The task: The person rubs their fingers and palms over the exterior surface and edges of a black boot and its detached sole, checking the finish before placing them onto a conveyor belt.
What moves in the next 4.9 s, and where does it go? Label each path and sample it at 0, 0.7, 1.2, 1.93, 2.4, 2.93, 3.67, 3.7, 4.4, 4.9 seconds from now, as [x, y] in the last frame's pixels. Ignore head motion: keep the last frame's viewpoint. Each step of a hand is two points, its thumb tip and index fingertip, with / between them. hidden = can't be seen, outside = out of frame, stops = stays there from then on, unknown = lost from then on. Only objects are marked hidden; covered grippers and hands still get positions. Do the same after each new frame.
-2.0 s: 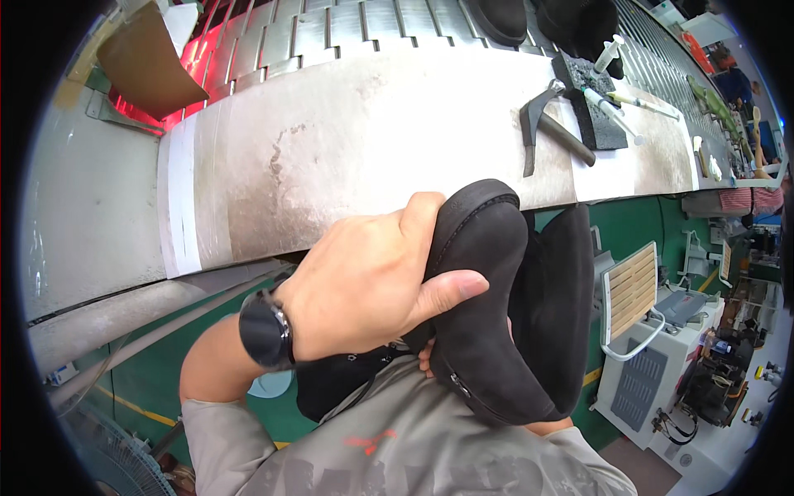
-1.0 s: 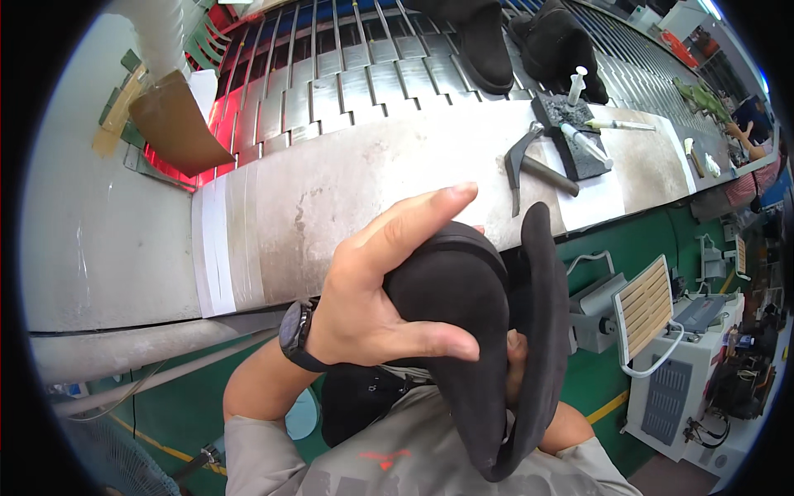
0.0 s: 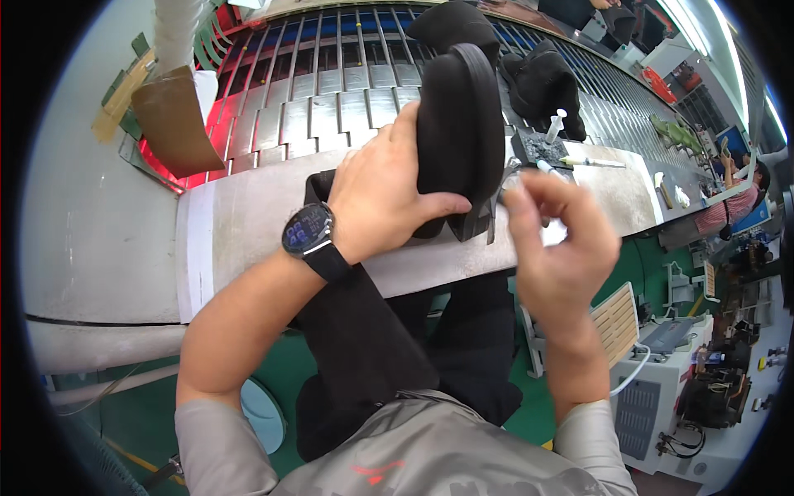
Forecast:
black tall boot with sole: [428, 213] [412, 196] [384, 206] [370, 211] [376, 207] [389, 172] [386, 172] [387, 171] [400, 166] [341, 278]
left hand: [459, 200]/[417, 100] [448, 178]/[388, 96] [429, 168]/[376, 98] [403, 169]/[377, 99] [396, 177]/[367, 97] [405, 181]/[357, 102] [402, 185]/[353, 100] [401, 184]/[351, 100] [400, 204]/[363, 109] [292, 160]/[315, 153]
right hand: [502, 193]/[518, 172] [436, 76]/[436, 63] [413, 106]/[421, 54] [408, 142]/[421, 105] [406, 82]/[438, 103] [390, 71]/[440, 99] [381, 63]/[443, 84] [379, 65]/[445, 82] [372, 43]/[414, 68] [368, 203]/[404, 141]

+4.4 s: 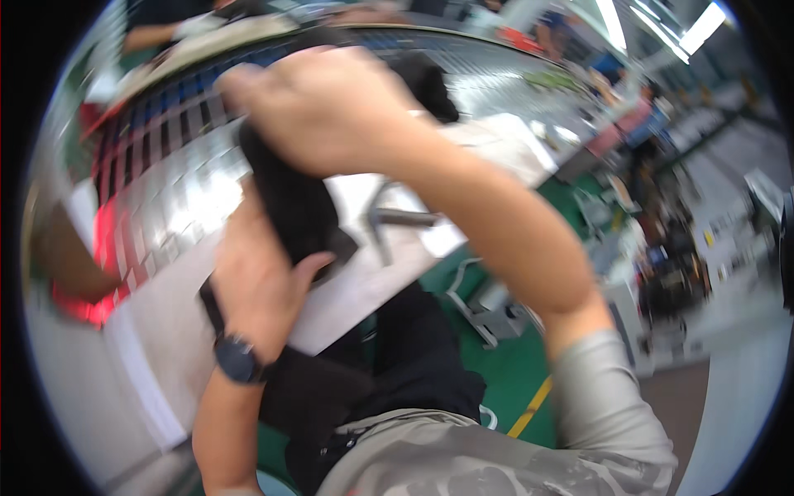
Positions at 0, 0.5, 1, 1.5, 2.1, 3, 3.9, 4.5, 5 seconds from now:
black tall boot with sole: [301, 223] [290, 349] [277, 307] [267, 286] [272, 310] [254, 308] [259, 318] [251, 330] [251, 327]
left hand: [311, 254]/[247, 176] [197, 251]/[213, 233] [255, 269]/[213, 233] [262, 225]/[209, 220] [250, 261]/[204, 241] [218, 239]/[196, 245] [203, 267]/[183, 254] [383, 345]/[311, 271] [358, 312]/[312, 274]
right hand: [243, 106]/[287, 117] [294, 284]/[307, 212] [365, 306]/[351, 269] [346, 245]/[316, 251] [336, 297]/[325, 259] [345, 329]/[328, 254] [345, 340]/[337, 276] [352, 327]/[382, 306] [395, 277]/[371, 299]

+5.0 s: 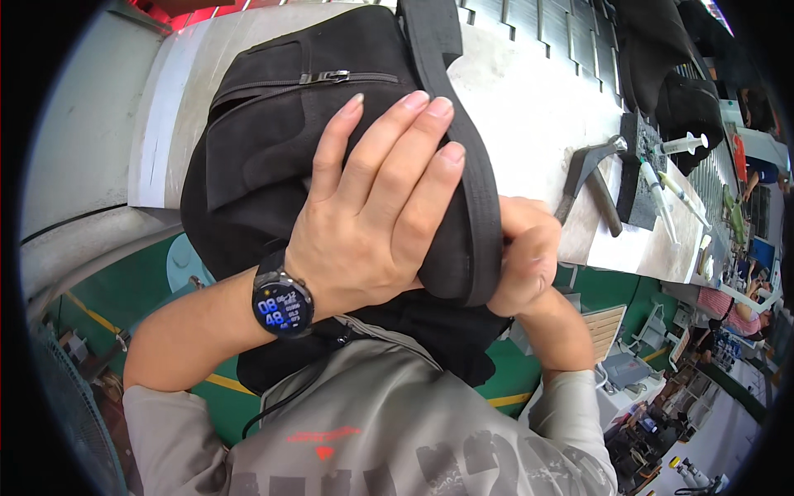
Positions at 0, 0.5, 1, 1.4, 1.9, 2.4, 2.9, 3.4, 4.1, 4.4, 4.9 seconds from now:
black tall boot with sole: [310, 136] [307, 130] [313, 147] [315, 139] [329, 144] [377, 105] [370, 101] [370, 100] [372, 108] [372, 114] [402, 114]
left hand: [459, 234]/[463, 142] [422, 190]/[457, 147] [416, 195]/[451, 143] [422, 201]/[449, 141] [333, 63]/outside [483, 80]/outside [386, 4]/outside [414, 17]/outside [439, 36]/outside [425, 30]/outside [458, 67]/outside
right hand: [553, 254]/[489, 238] [681, 188]/[527, 28] [528, 106]/[494, 54] [452, 171]/[481, 115] [414, 254]/[495, 143] unknown

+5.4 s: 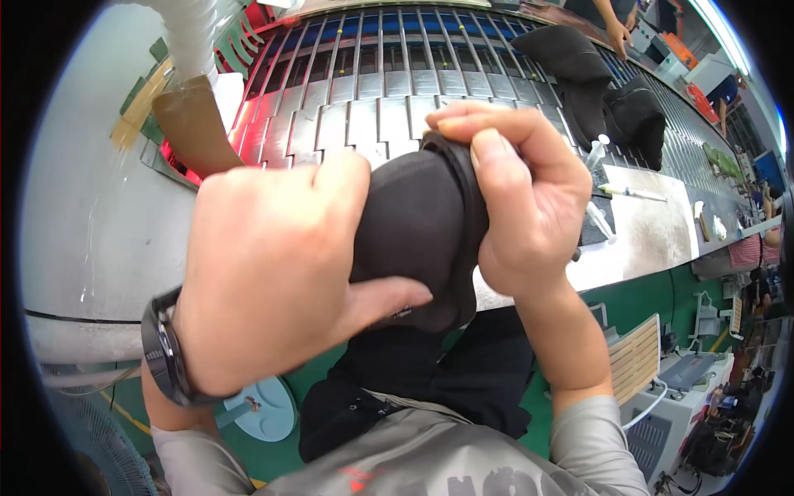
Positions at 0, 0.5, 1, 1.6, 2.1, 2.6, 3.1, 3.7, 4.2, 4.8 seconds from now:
black tall boot with sole: [403, 242] [438, 268] [451, 267] [492, 289] [454, 416] [466, 404] [416, 344] [343, 288] [344, 287] [326, 250]
left hand: [393, 298]/[346, 195] [415, 348]/[378, 235] [415, 341]/[389, 229] [438, 340]/[433, 247] [466, 454]/[472, 441] [489, 450]/[500, 434] [416, 372]/[431, 359] [412, 358]/[389, 260] [396, 317]/[393, 264] [327, 338]/[323, 253]
right hand: [477, 133]/[453, 128] [513, 199]/[490, 177] [519, 204]/[499, 179] [591, 206]/[530, 136] [566, 421]/[559, 380] [562, 430]/[571, 404] [506, 361]/[512, 297] [443, 331]/[457, 280] [455, 331]/[469, 283] [399, 335]/[399, 289]

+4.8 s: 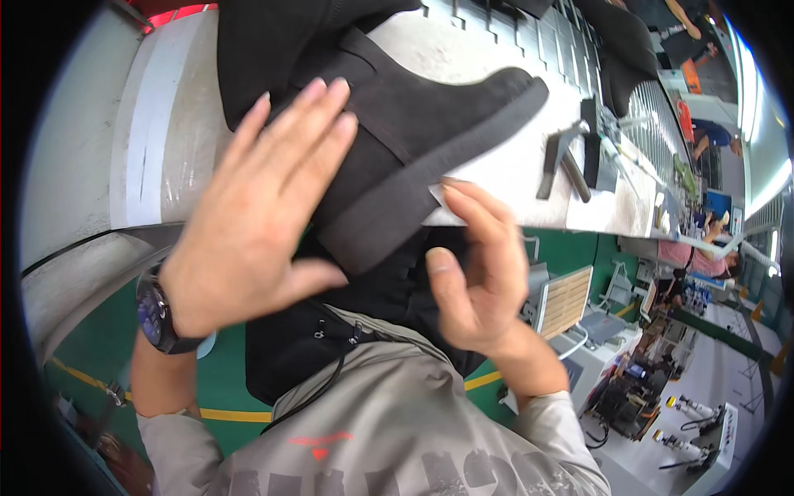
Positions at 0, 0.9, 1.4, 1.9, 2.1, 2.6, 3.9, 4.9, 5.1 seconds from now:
black tall boot with sole: [354, 105] [336, 100] [353, 103] [387, 137] [388, 148] [390, 143] [368, 86] [355, 132] [350, 140]
left hand: [317, 244]/[358, 108] [409, 251]/[375, 143] [451, 260]/[399, 147] [473, 128]/[443, 92] [483, 136]/[460, 91] [475, 161]/[457, 80] [437, 255]/[427, 95] [436, 21]/[393, 54] [430, 27]/[394, 53]
right hand: [436, 246]/[463, 185] [464, 197]/[477, 124] [478, 148]/[536, 80] [535, 160]/[493, 183] [532, 164]/[481, 166] [492, 154]/[495, 159] [510, 21]/[473, 45] [461, 18]/[456, 62] [445, 28]/[458, 59]

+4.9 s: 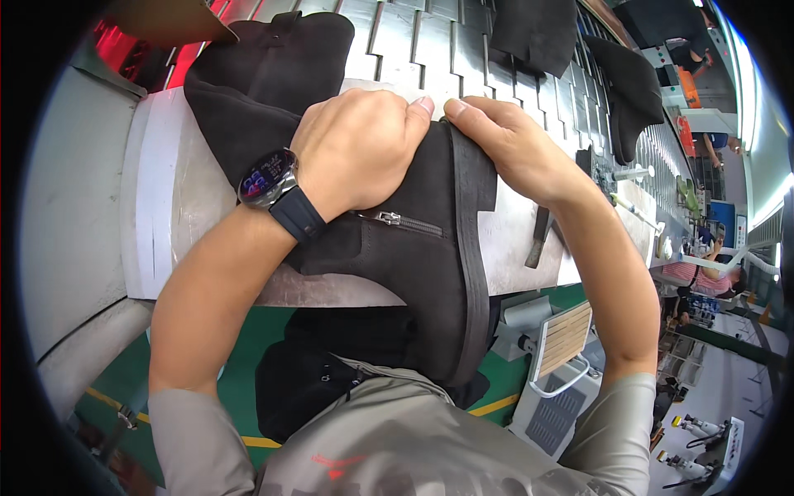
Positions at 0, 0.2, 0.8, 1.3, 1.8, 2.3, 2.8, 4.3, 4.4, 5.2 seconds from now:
black tall boot with sole: [354, 217] [350, 223] [554, 220] [661, 287] [589, 370] [581, 364] [562, 365] [429, 345] [431, 344] [502, 303]
left hand: [428, 100]/[388, 132] [423, 104]/[390, 129] [705, 22]/outside [701, 254]/[664, 203] [588, 457]/[595, 409] [583, 463]/[591, 409] [571, 482]/[577, 429] [372, 284]/[300, 152] [372, 288]/[303, 149] [331, 190]/[333, 165]
right hand: [453, 95]/[452, 135] [437, 107]/[453, 130] [654, 300]/[691, 73] [701, 261]/[693, 197] [557, 395]/[678, 312] [558, 384]/[671, 304] [586, 368]/[629, 324] [376, 366]/[381, 327] [376, 365]/[381, 327] [590, 360]/[588, 283]

